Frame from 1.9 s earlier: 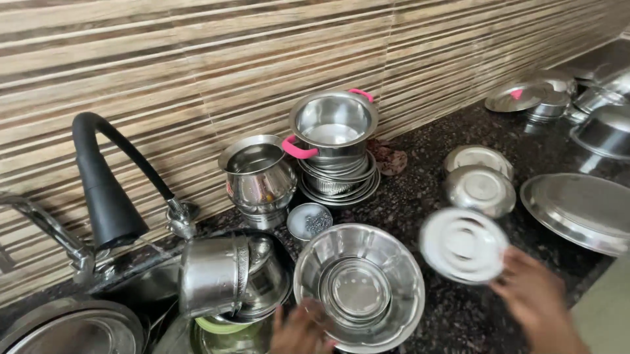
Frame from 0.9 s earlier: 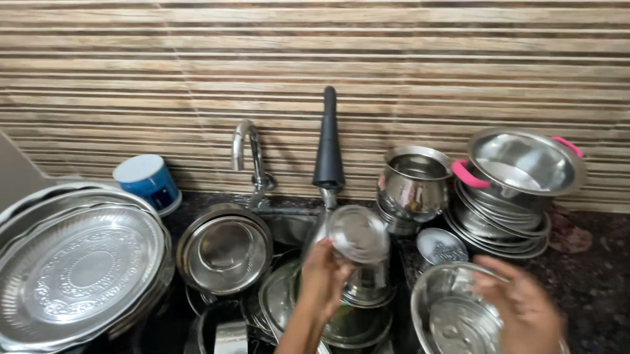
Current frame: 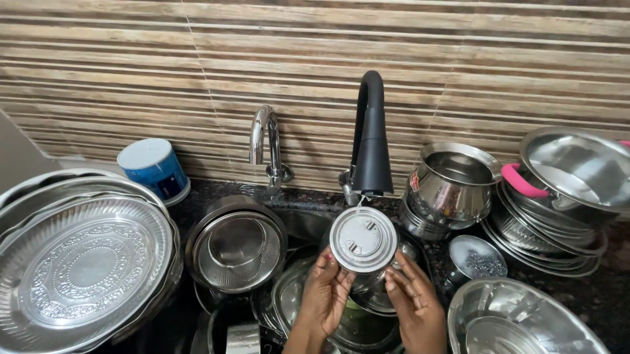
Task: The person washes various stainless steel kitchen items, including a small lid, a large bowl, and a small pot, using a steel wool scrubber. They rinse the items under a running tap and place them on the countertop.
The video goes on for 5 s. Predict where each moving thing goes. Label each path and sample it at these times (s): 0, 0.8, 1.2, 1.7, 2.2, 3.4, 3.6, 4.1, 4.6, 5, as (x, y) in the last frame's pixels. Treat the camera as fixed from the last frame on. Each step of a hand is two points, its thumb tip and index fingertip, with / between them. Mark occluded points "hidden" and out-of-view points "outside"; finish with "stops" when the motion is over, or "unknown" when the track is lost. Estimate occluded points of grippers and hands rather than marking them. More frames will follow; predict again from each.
small round steel lid: (363, 239) (347, 239) (347, 245) (349, 242) (362, 241) (360, 233) (365, 235) (357, 229) (356, 240) (367, 238)
left hand: (330, 255)/(336, 245) (323, 252)/(325, 244) (315, 256)/(318, 251) (321, 258)/(324, 245) (332, 252)/(337, 240) (331, 251)/(338, 235) (339, 253)/(341, 241) (335, 252)/(331, 237) (324, 245)/(331, 246) (338, 251)/(344, 241)
right hand: (390, 283)/(399, 255) (372, 296)/(377, 264) (376, 296)/(381, 263) (381, 292)/(384, 263) (389, 293)/(396, 263) (360, 269)/(351, 247) (362, 281)/(351, 257) (384, 287)/(367, 261) (384, 269)/(383, 249) (395, 276)/(389, 262)

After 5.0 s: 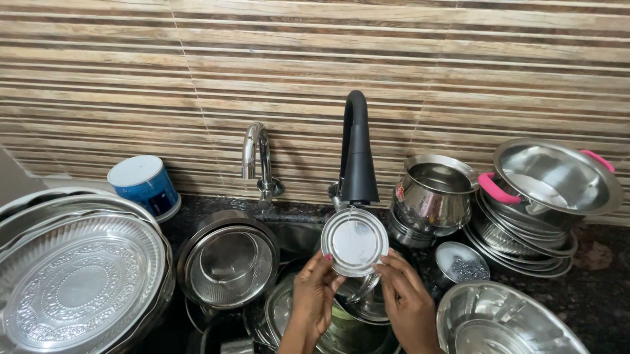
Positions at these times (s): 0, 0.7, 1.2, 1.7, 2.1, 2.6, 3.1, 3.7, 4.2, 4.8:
small round steel lid: (354, 243) (349, 242) (349, 245) (367, 259) (497, 343) hidden hidden hidden hidden hidden
smiley-face steel lid: (488, 341) (488, 341) (488, 341) (488, 341) (488, 341) (488, 341) (482, 344) (355, 227) (356, 228) (336, 228)
left hand: (327, 257)/(332, 247) (320, 258)/(325, 251) (319, 255)/(323, 249) (331, 259)/(338, 248) outside/(447, 353) outside (475, 346)/(471, 330) (323, 243)/(328, 236) (326, 244)/(329, 237) (319, 241)/(314, 234)
right hand: (382, 278)/(376, 264) (363, 288)/(355, 266) (362, 289)/(354, 265) (383, 303)/(376, 286) outside unknown

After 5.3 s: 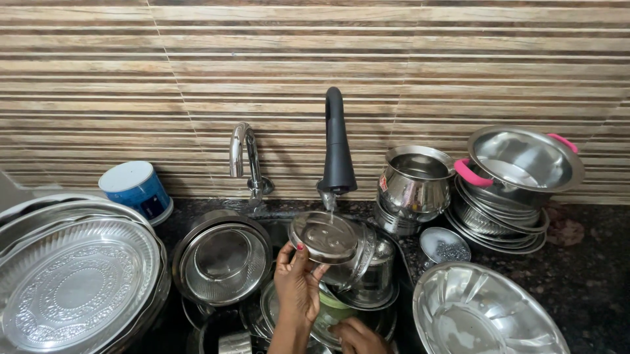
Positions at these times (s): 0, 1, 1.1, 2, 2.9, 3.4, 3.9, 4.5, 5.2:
smiley-face steel lid: (324, 237) (352, 242) (351, 234) (337, 234) (341, 249) (338, 246) (340, 244) (342, 236) (328, 235)
left hand: (302, 247)/(297, 241) (316, 255)/(323, 244) (325, 257)/(323, 242) (305, 234)/(303, 214) (309, 246)/(312, 226) (301, 241)/(309, 221) (304, 242)/(310, 221) (304, 246)/(334, 240) (297, 239)/(305, 234)
right hand: (345, 339)/(332, 332) (369, 264)/(362, 252) (363, 252)/(359, 240) (340, 279)/(337, 258) (326, 261)/(334, 228) (354, 295)/(338, 281) (360, 294)/(349, 277) (364, 282)/(356, 262) (360, 262)/(358, 256)

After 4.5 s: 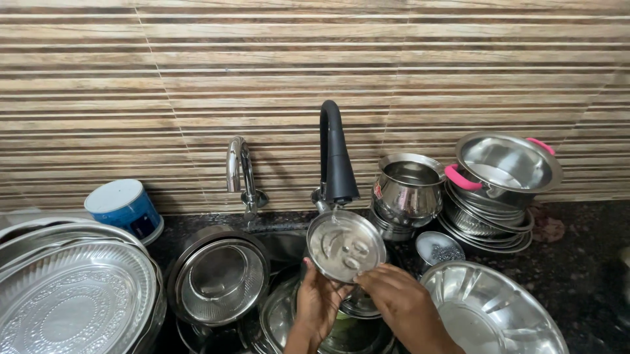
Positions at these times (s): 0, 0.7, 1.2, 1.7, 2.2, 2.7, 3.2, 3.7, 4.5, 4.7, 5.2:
smiley-face steel lid: (345, 246) (330, 245) (360, 244) (529, 301) outside outside hidden hidden hidden hidden hidden
large fluted steel bowl: (488, 318) (488, 318) (488, 318) (488, 318) (468, 322) (395, 239) (329, 246) (332, 272) (323, 245) (325, 242) (329, 246)
left hand: (307, 258)/(336, 250) (301, 251)/(308, 245) (308, 255)/(331, 253) outside/(447, 347) outside (378, 293)/(371, 277) (287, 261)/(297, 253) (281, 282)/(303, 275) (274, 264)/(297, 252) (276, 264)/(295, 251) (281, 264)/(301, 250)
right hand: (371, 290)/(362, 271) (363, 271)/(359, 264) (402, 270)/(400, 259) (577, 345)/(565, 329) outside (597, 334)/outside (417, 280)/(419, 254) (344, 261)/(348, 233) (336, 260)/(353, 221) (317, 286)/(330, 241) (317, 252)/(320, 218)

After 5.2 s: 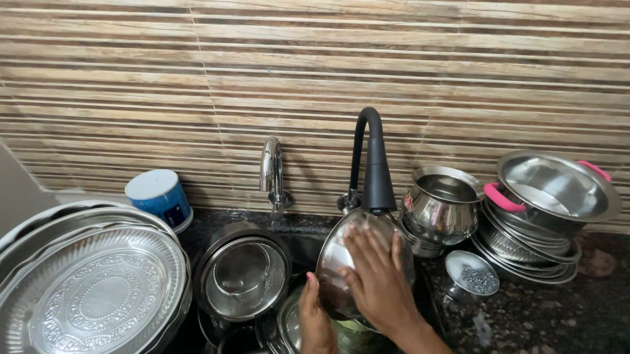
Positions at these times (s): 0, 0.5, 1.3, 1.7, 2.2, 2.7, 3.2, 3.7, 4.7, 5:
large fluted steel bowl: (362, 265) (362, 266) (349, 254) (354, 262) (357, 263) (365, 262) (367, 266) (366, 264) (347, 261) (353, 261)
left hand: (308, 275)/(328, 263) (305, 276)/(325, 264) (294, 282)/(311, 270) (302, 280)/(322, 266) (304, 276)/(335, 264) (307, 276)/(338, 269) (311, 272)/(337, 267) (291, 276)/(334, 266) (291, 279)/(319, 263) (293, 280)/(322, 264)
right hand: (347, 269)/(352, 234) (352, 249)/(360, 224) (380, 258)/(389, 226) (349, 302)/(342, 273) (351, 268)/(349, 237) (349, 307)/(332, 286) (348, 242)/(351, 221) (352, 321)/(334, 300) (364, 267)/(362, 238) (349, 279)/(346, 249)

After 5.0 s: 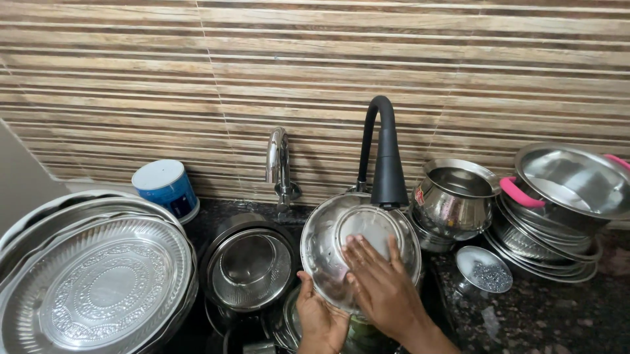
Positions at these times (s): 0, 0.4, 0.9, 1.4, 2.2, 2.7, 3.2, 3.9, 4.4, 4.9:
large fluted steel bowl: (360, 254) (372, 263) (367, 261) (395, 264) (352, 242) (359, 249) (363, 254) (342, 256) (329, 262) (361, 278)
left hand: (298, 270)/(328, 255) (307, 267)/(339, 259) (303, 265)/(335, 259) (331, 275)/(352, 279) (328, 283)/(320, 260) (333, 287)/(312, 250) (334, 270)/(322, 248) (319, 291)/(294, 249) (293, 282)/(281, 254) (254, 269)/(265, 245)
right hand: (355, 271)/(353, 241) (348, 246)/(346, 225) (359, 256)/(350, 228) (431, 235)/(413, 232) (386, 308)/(367, 274) (375, 318)/(358, 288) (372, 322)/(357, 297) (336, 318)/(325, 297) (347, 325)/(334, 297) (385, 346)/(361, 326)

